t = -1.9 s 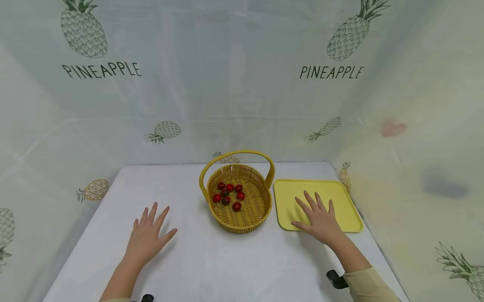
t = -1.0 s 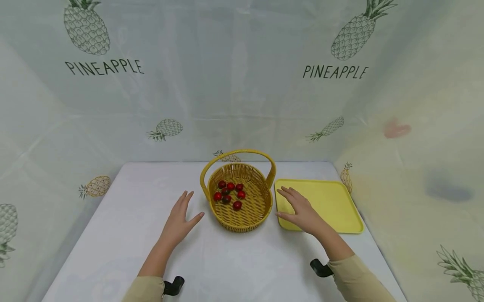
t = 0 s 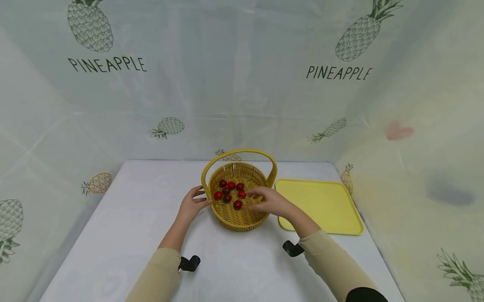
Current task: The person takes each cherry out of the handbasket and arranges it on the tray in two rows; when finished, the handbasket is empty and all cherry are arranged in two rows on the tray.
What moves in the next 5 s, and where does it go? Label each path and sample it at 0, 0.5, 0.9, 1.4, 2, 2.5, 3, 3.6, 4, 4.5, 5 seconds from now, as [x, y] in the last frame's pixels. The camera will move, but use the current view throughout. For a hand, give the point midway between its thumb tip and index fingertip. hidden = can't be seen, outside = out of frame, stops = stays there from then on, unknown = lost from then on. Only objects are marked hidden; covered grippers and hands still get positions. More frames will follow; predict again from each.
red cherry: [237, 205] [237, 205] [237, 205] [237, 205] [236, 204] [237, 203] [240, 202] [251, 201] [261, 198] [278, 195] [286, 195]
right hand: [247, 203] [241, 201] [240, 200] [238, 205] [236, 208] [236, 207] [239, 205] [251, 203] [262, 200] [277, 194] [285, 196]

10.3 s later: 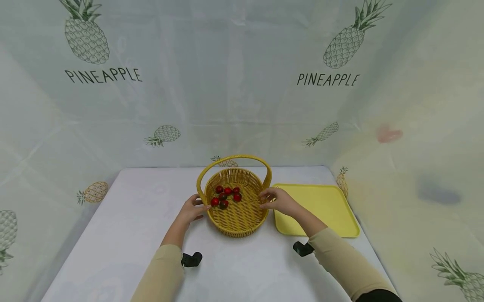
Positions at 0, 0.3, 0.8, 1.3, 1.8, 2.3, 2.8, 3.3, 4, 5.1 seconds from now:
red cherry: [237, 197] [237, 197] [237, 197] [237, 197] [237, 197] [236, 198] [238, 196] [244, 199] [256, 202] [280, 199]
right hand: [260, 204] [252, 205] [241, 202] [237, 201] [236, 201] [236, 201] [236, 200] [242, 204] [254, 209] [283, 202]

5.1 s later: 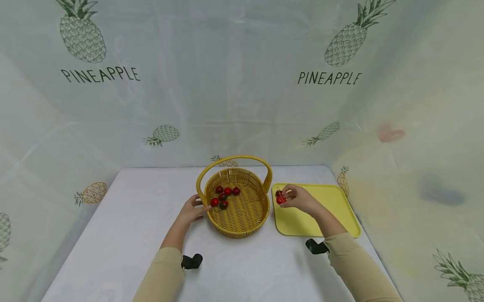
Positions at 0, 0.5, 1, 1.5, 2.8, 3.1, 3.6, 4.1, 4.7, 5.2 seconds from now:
red cherry: [281, 200] [286, 199] [288, 197] [289, 195] stops
right hand: [284, 203] [289, 202] [290, 198] stops

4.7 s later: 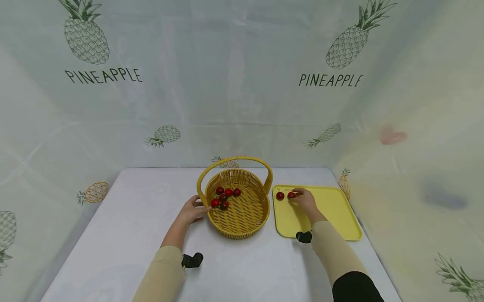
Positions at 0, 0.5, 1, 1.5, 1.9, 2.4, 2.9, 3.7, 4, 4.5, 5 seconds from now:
right hand: [294, 197] [293, 198] [295, 196] [290, 197] [277, 201] [258, 205] [244, 201] [236, 193] stops

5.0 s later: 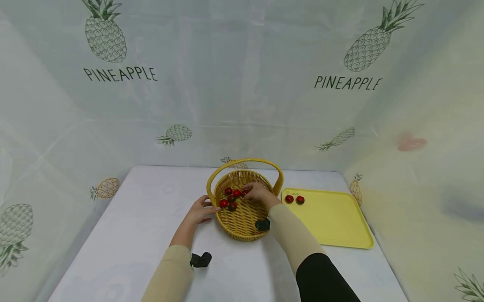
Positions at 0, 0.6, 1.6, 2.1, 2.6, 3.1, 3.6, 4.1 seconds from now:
red cherry: [244, 194] [244, 194] [248, 197] [253, 201] [262, 209] [276, 207] [287, 203] [297, 203]
right hand: [242, 196] [243, 196] [246, 200] [250, 206] [262, 214] [273, 211] [286, 206] [296, 205]

